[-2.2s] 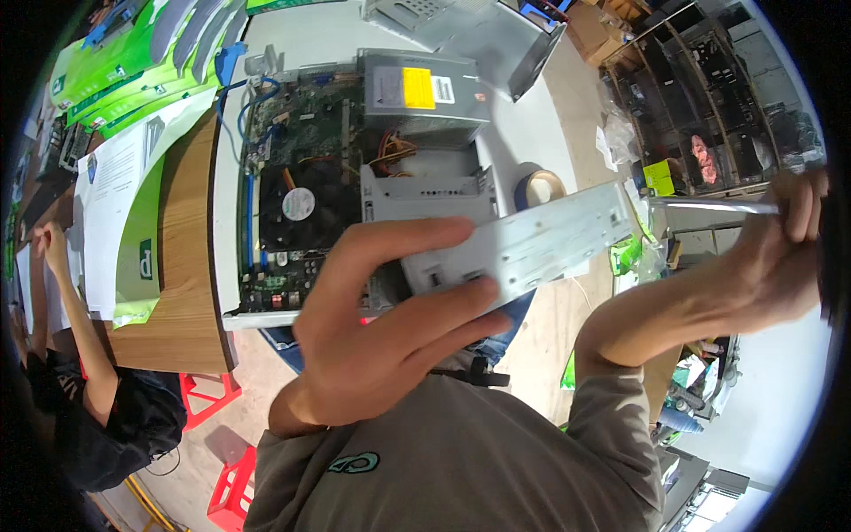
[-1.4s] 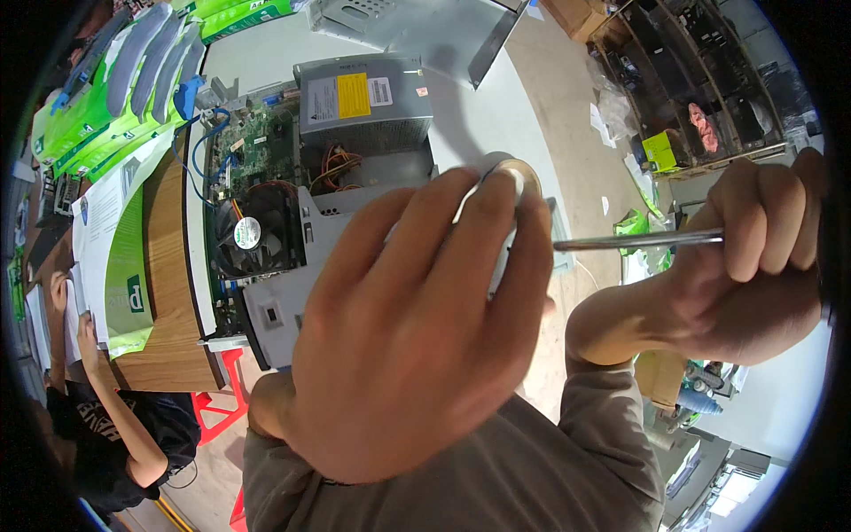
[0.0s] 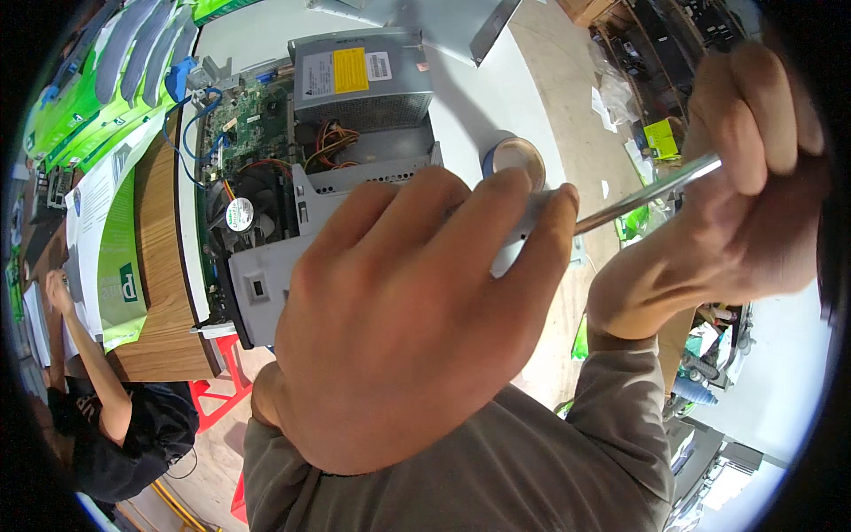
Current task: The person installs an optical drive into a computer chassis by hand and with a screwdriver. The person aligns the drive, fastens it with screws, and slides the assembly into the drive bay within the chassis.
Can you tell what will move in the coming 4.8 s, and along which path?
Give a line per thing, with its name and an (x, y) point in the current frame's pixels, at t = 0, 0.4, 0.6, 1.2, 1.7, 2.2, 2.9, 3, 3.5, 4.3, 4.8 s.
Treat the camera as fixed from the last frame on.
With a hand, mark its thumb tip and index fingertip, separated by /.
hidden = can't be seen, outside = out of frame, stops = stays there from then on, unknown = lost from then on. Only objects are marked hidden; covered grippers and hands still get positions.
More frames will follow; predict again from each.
silver optical drive with black bezel: (512, 246) (506, 246) (509, 250) (508, 244) (490, 239) (366, 273) (356, 281) (358, 280) (358, 204) (345, 196) (344, 190)
screwdriver with yellow and clear handle: (705, 166) (686, 139) (684, 133) (686, 147) (659, 123) (754, 211) (680, 351) (651, 380) (454, 64) (415, 214) (484, 283)
left hand: (511, 296)/(550, 199) (501, 298)/(550, 198) (505, 292)/(547, 193) (506, 298)/(543, 201) (490, 329)/(531, 210) (353, 329)/(265, 238) (396, 364)/(275, 272) (397, 361)/(277, 267) (319, 240)/(287, 179) (347, 300)/(309, 219) (353, 292)/(318, 223)

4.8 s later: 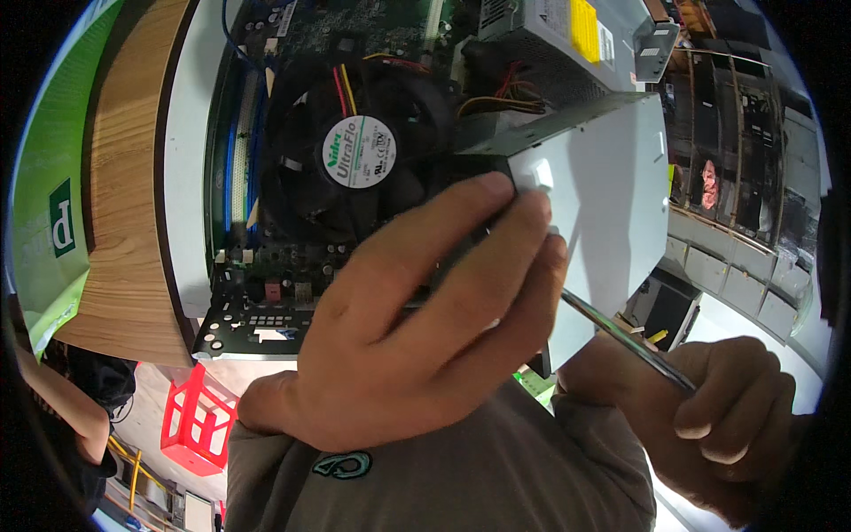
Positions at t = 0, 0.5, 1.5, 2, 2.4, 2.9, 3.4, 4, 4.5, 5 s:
silver optical drive with black bezel: (585, 213) (581, 210) (573, 201) (567, 205) (551, 207) (568, 209) (566, 211) (596, 227) (569, 198) (600, 273)
screwdriver with yellow and clear handle: (689, 386) (705, 270) (681, 220) (677, 380) (661, 394) (649, 299) (652, 269) (694, 259) (656, 241) (666, 251)
left hand: (524, 336)/(549, 250) (530, 322)/(541, 252) (494, 326)/(527, 334) (492, 345)/(535, 341) (488, 331)/(531, 352) (488, 330)/(522, 357) (488, 352)/(544, 334) (487, 345)/(594, 190) (457, 300)/(578, 278) (522, 378)/(623, 368)

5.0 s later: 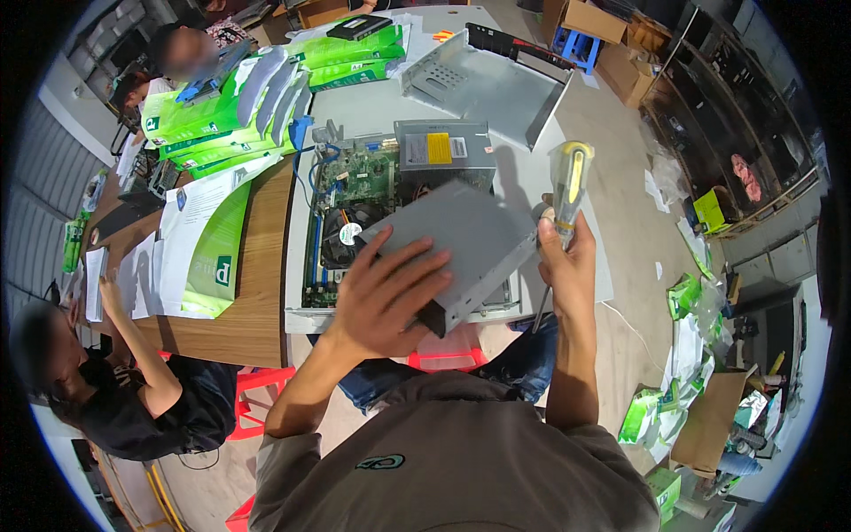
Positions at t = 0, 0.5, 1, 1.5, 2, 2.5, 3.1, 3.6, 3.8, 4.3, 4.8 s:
silver optical drive with black bezel: (456, 246) (506, 213) (510, 213) (500, 215) (495, 209) (502, 206) (456, 271) (463, 399) (470, 404) (466, 380) (468, 370)
screwdriver with yellow and clear handle: (562, 226) (572, 221) (726, 222) (608, 223) (482, 217) (475, 220) (550, 266) (525, 219) stops
left hand: (431, 315)/(451, 268) (525, 229)/(528, 141) (507, 238)/(480, 168) (487, 242)/(480, 143) (452, 251)/(419, 190) (456, 250)/(420, 190) (419, 299)/(372, 250) (425, 466)/(425, 465) (446, 460)/(450, 465) (439, 414)/(440, 420) (438, 401)/(439, 405)
right hand: (539, 221)/(544, 206) (564, 241)/(578, 205) (669, 259)/(695, 197) (611, 264)/(625, 204) (535, 272)/(502, 199) (528, 265)/(493, 190) (549, 281)/(565, 244) (571, 311)/(556, 331) (568, 368)/(536, 334) (518, 384)/(541, 329) (517, 379)/(547, 327)

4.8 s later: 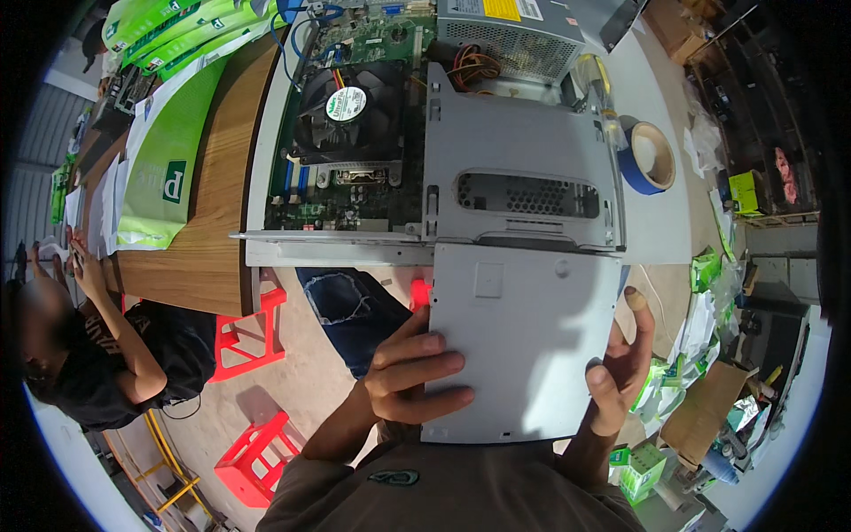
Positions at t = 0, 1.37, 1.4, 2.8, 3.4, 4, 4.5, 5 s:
silver optical drive with black bezel: (519, 343) (513, 330) (516, 329) (536, 274) (526, 231) (527, 231) (531, 226) (533, 225)
screwdriver with yellow and clear handle: (609, 122) (609, 122) (609, 122) (609, 122) (609, 122) (609, 122) (703, 212) (717, 429)
open computer chassis: (432, 113) (434, 111) (436, 109) (440, 87) (433, 73) (443, 62) stops
left hand: (466, 383)/(469, 396) (463, 365)/(467, 371) (464, 363)/(471, 369) (513, 391)/(455, 283) (496, 350)/(406, 210) (439, 351)/(453, 179) (450, 340)/(454, 188) (455, 340)/(452, 189)
right hand: (592, 370)/(629, 292) (598, 332)/(629, 290) (601, 328)/(631, 287) (662, 225)/(665, 177) (629, 197)/(650, 164) (639, 229)/(654, 161) (744, 226)/(720, 219) (705, 404)/(695, 393)

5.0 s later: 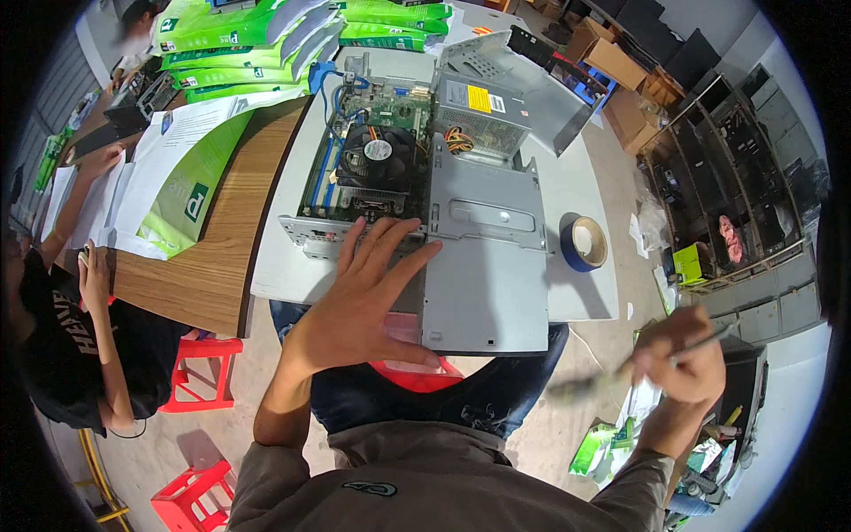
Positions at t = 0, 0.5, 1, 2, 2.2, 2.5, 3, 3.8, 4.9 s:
screwdriver with yellow and clear handle: (632, 370) (535, 417) (530, 356) (574, 359) (567, 360) (543, 380) (527, 330) (535, 360) (584, 328)
left hand: (426, 361)/(435, 246) (410, 290)/(410, 219) (409, 285)/(413, 222) (406, 276)/(417, 222) (402, 276)/(416, 224) (396, 275)/(415, 222) (394, 274)/(414, 223) (421, 357)/(446, 230) (424, 349)/(444, 235)
right hand: (621, 366)/(615, 368) (547, 415)/(532, 394) (528, 384)/(513, 368) (590, 364)/(581, 370) (588, 378)/(576, 372) (553, 378)/(555, 371) (569, 364)/(557, 359) (550, 454)/(538, 415) (628, 349)/(602, 363)

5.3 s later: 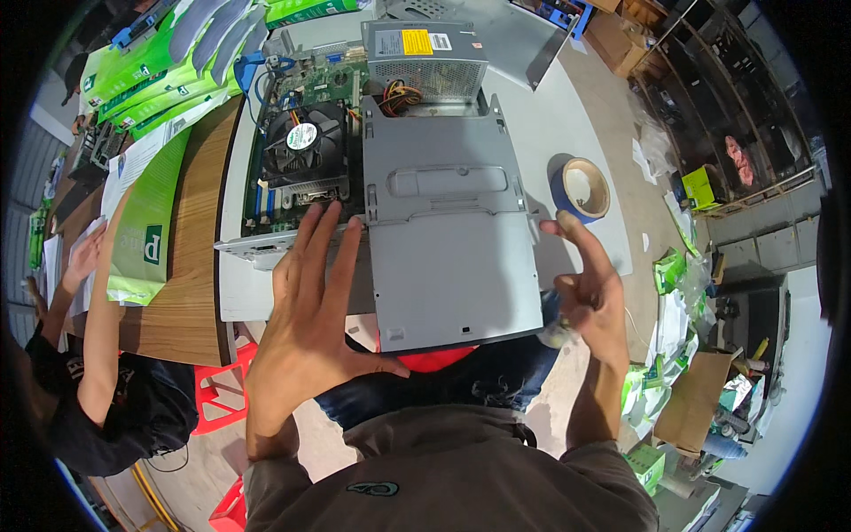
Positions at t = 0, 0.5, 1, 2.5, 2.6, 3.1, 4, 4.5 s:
silver optical drive with black bezel: (455, 263) (453, 263) (450, 253) (440, 189) stops
screwdriver with yellow and clear handle: (565, 323) (562, 305) (554, 289) (540, 278) (545, 278) (627, 330) (631, 223) (603, 208)
open computer chassis: (372, 129) (372, 129) (372, 129) (367, 132) (369, 130) (368, 154) stops
left hand: (389, 371)/(351, 221) (395, 359)/(354, 219) (395, 341)/(342, 220) (390, 245)/(338, 208) (388, 246)/(342, 201) (367, 235)/(378, 200) (360, 246)/(391, 213) (374, 250)/(391, 216)
right hand: (563, 328)/(567, 218) (526, 364)/(551, 211) (512, 336)/(538, 205) (506, 231)/(541, 211) (524, 221)/(547, 209) (751, 367)/(734, 349) (706, 228)/(668, 206) (605, 196)/(605, 208)

